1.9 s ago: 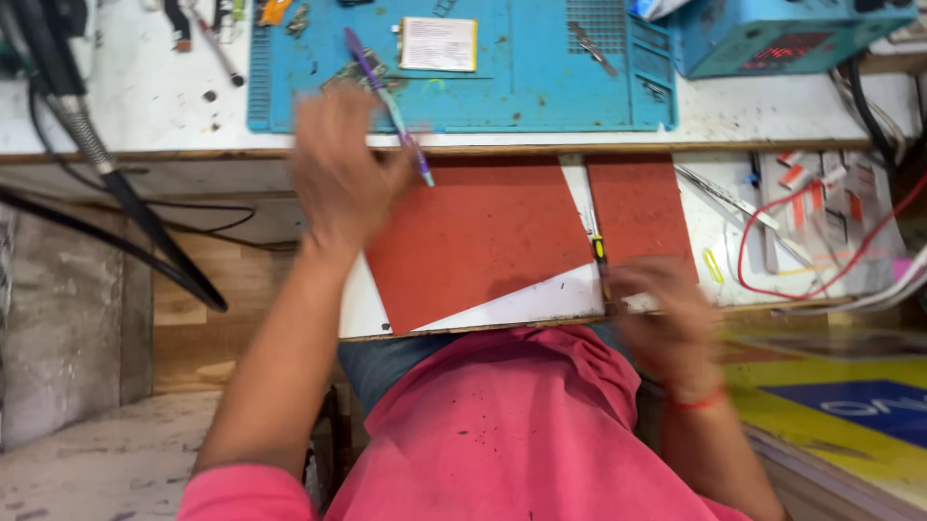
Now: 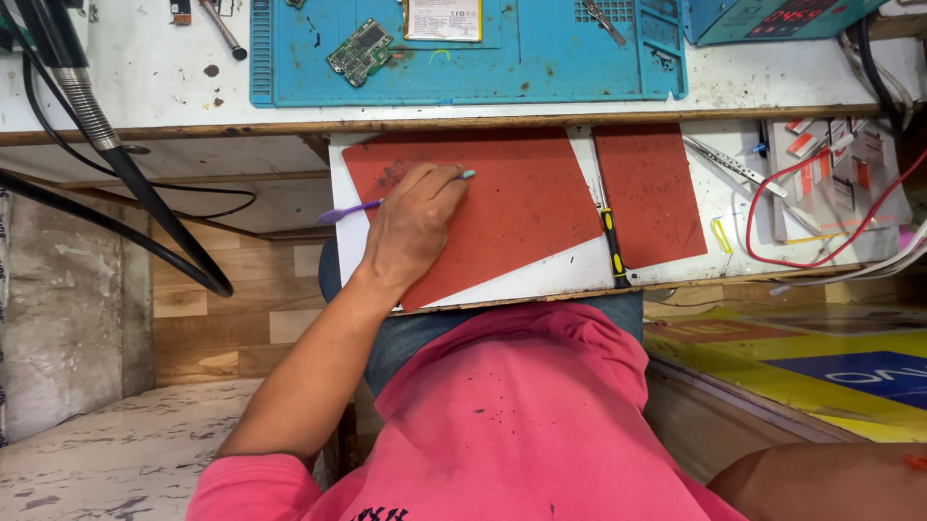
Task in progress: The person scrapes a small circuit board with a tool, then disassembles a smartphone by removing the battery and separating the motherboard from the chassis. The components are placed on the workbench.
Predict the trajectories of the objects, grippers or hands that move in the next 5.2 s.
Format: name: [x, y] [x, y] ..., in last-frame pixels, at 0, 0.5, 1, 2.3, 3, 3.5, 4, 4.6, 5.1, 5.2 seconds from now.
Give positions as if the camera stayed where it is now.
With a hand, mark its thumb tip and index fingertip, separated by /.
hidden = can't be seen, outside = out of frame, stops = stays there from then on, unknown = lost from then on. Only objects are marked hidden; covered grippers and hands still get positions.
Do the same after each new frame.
purple and teal toothbrush: [388, 200] [398, 159] stops
silver phone chassis: hidden [553, 211] [467, 221] [467, 215] [472, 211] [469, 210] [472, 211] [472, 205] stops
white and orange phone battery: hidden [535, 187] [444, 218] [445, 218] [449, 214] [453, 213] [462, 213] stops
black phone motherboard: hidden [581, 241] [487, 222] [483, 215] [488, 209] [498, 202] [595, 201] [591, 188] stops
left hand: [447, 198]/[464, 182] [413, 180]/[434, 153] [356, 223]/[360, 206] [436, 258]/[428, 184] [446, 259]/[433, 182] stops

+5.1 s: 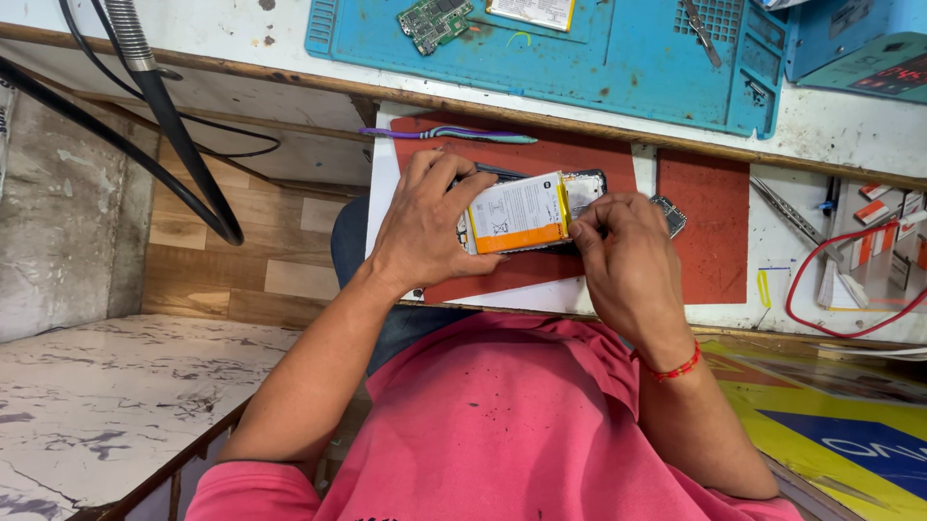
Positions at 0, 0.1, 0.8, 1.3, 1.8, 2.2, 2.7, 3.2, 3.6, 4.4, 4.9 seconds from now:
silver phone chassis: [530, 211] [531, 211] [542, 203] [546, 193] [520, 208] [521, 211] [513, 245] [517, 248] [518, 246] [538, 198] [538, 189]
white and orange phone battery: [517, 214] [518, 214] [676, 99] [656, 100] stops
left hand: [493, 258]/[490, 178] [492, 259]/[490, 179] [504, 258]/[488, 172] [511, 248]/[490, 163] [501, 253]/[471, 143] [503, 259]/[436, 131] [504, 263]/[449, 144] [505, 264]/[457, 149] [501, 265]/[457, 149] [514, 253]/[483, 163] [509, 248]/[470, 162]
right hand: [577, 226]/[584, 226] [573, 231]/[583, 230] [716, 117]/[749, 118] [574, 220]/[597, 171] [533, 225]/[536, 217] [479, 232]/[484, 228] [474, 220]/[480, 221] [476, 222]/[503, 215] [477, 226]/[493, 218] [573, 237]/[553, 154] [572, 224]/[590, 208]

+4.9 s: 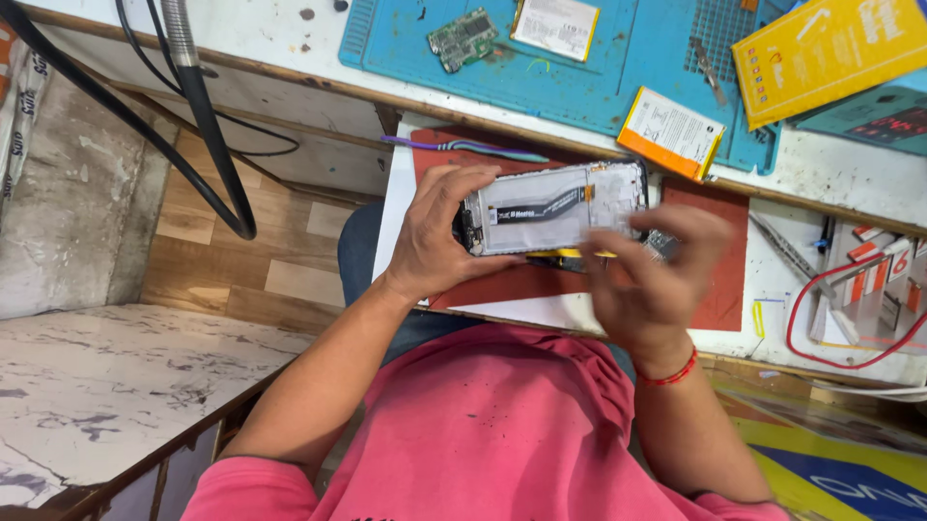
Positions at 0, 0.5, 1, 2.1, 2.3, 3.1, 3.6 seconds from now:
silver phone chassis: [553, 207] [544, 207] [544, 206] [563, 197] [565, 194] [541, 80] [551, 84]
yellow-backed phone display: [568, 253] [568, 253] [568, 253] [568, 253] [568, 253] [541, 213] [597, 216]
left hand: [518, 261]/[490, 176] [510, 254]/[481, 180] [517, 258]/[477, 182] [535, 256]/[498, 128] [529, 259]/[498, 144] [506, 133]/[488, 73] [532, 190]/[510, 155]
right hand: [582, 243]/[602, 229] [510, 266]/[496, 246] [528, 262]/[557, 213] [631, 202]/[649, 159] [641, 203]/[664, 153] [571, 257]/[572, 181] [617, 272]/[641, 202]

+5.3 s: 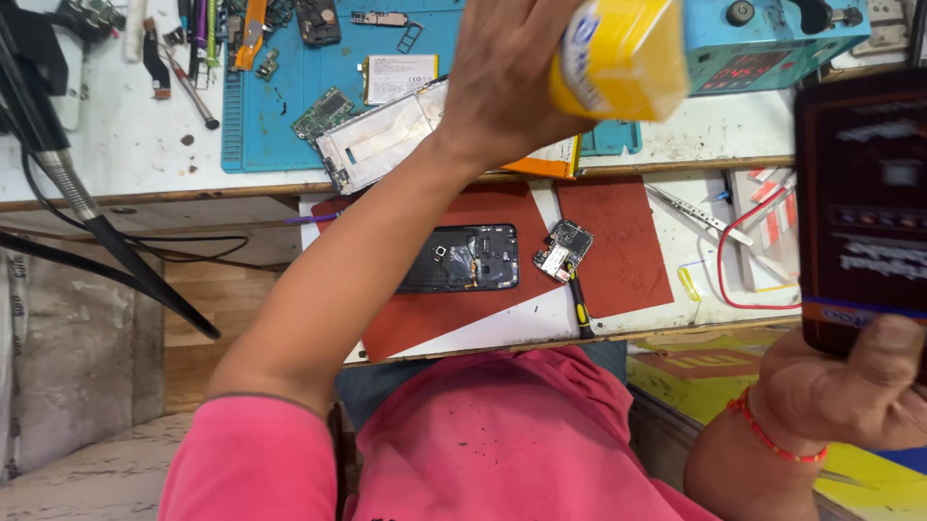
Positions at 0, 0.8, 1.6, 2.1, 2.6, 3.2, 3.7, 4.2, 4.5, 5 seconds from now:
yellow-backed phone display: [869, 217] [659, 185] hidden hidden hidden hidden hidden hidden hidden hidden
yellow Meetoo box: [620, 58] [569, 179] [630, 45] [605, 63] [511, 151] stops
black plastic phone inner frame: [452, 258] [452, 258] [452, 258] [452, 258] [452, 258] [452, 267] [476, 249] [507, 198] [487, 231] [445, 260]
left hand: [603, 101]/[590, 4] [576, 208]/[566, 111] [461, 272]/[420, 225] [412, 284]/[385, 260] [359, 268]/[343, 250] [384, 290]/[372, 276] [370, 286]/[356, 270] [456, 288]/[429, 279] [420, 287]/[412, 278] [367, 286]/[376, 275]
right hand: [872, 315]/[866, 309] [663, 179]/[724, 130] [646, 71]/[686, 56] [617, 83]/[665, 67] [558, 227]/[583, 199] [499, 294]/[469, 226] [510, 288]/[497, 216] [540, 269]/[564, 185] [529, 280]/[530, 202] [509, 301]/[498, 223]

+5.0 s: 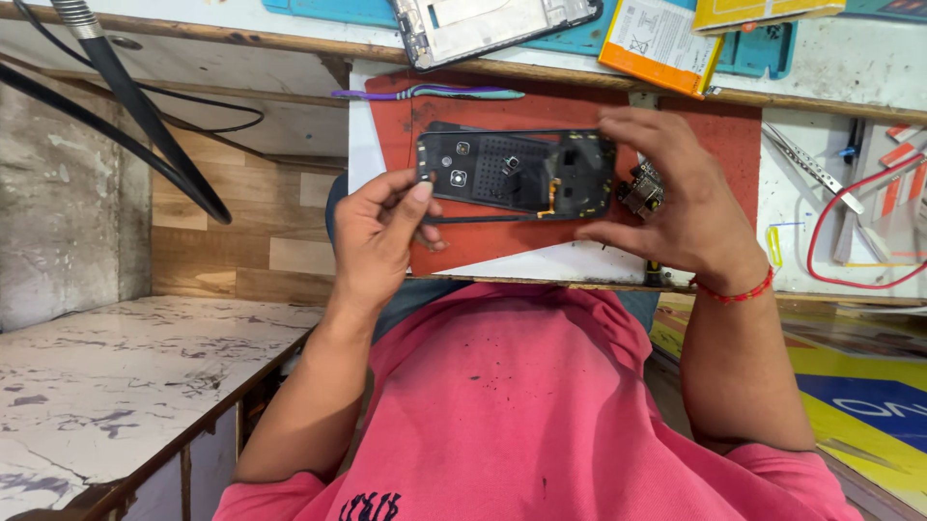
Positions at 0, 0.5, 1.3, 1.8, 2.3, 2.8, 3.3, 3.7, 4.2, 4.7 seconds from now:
black phone motherboard: [643, 190] [647, 177] [624, 184] [706, 158] [614, 174] [558, 196] [499, 208] [508, 194] [512, 206] [453, 189]
black plastic phone inner frame: [516, 175] [386, 168] [484, 235] [507, 118] [469, 8] stops
left hand: [424, 191]/[432, 180] [295, 204]/[305, 193] [405, 242]/[414, 232] [407, 170]/[390, 127] [395, 35]/outside [476, 193]/[458, 139] [476, 217]/[479, 199] [515, 235]/[506, 206] [497, 220]/[503, 213] [442, 202]/[448, 197]
right hand: [590, 231]/[614, 132] [637, 212]/[666, 146] [645, 179]/[656, 152] [732, 165]/[753, 145] [645, 173]/[650, 156] [590, 190]/[586, 166] [553, 202]/[557, 175] [510, 240]/[516, 190] [544, 214]/[527, 208] [566, 178]/[565, 159]

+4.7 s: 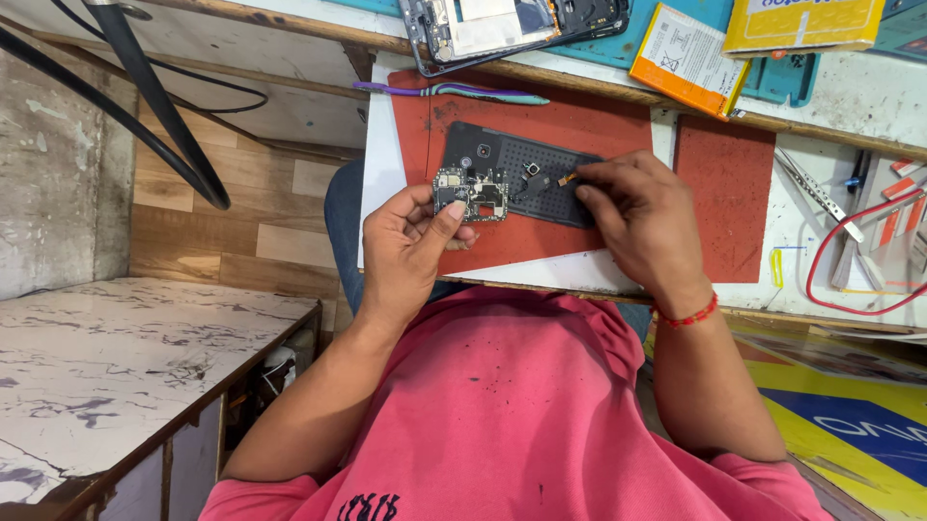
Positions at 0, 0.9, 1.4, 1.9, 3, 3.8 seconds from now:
black phone motherboard: [471, 194] [524, 202] [537, 206] [539, 205] [531, 206] [519, 199]
small orange flex cable: [568, 179] [601, 196] [581, 213] [576, 215] hidden hidden
left hand: [457, 207]/[463, 202] [496, 216]/[512, 210] [499, 210]/[521, 209] [499, 211]/[524, 210] [513, 227]/[524, 208] [503, 222]/[510, 208]
right hand: [583, 192]/[583, 172] [608, 204]/[612, 194] [591, 225]/[594, 208] [581, 229]/[582, 213] [556, 238]/[553, 226] [566, 280]/[576, 264]

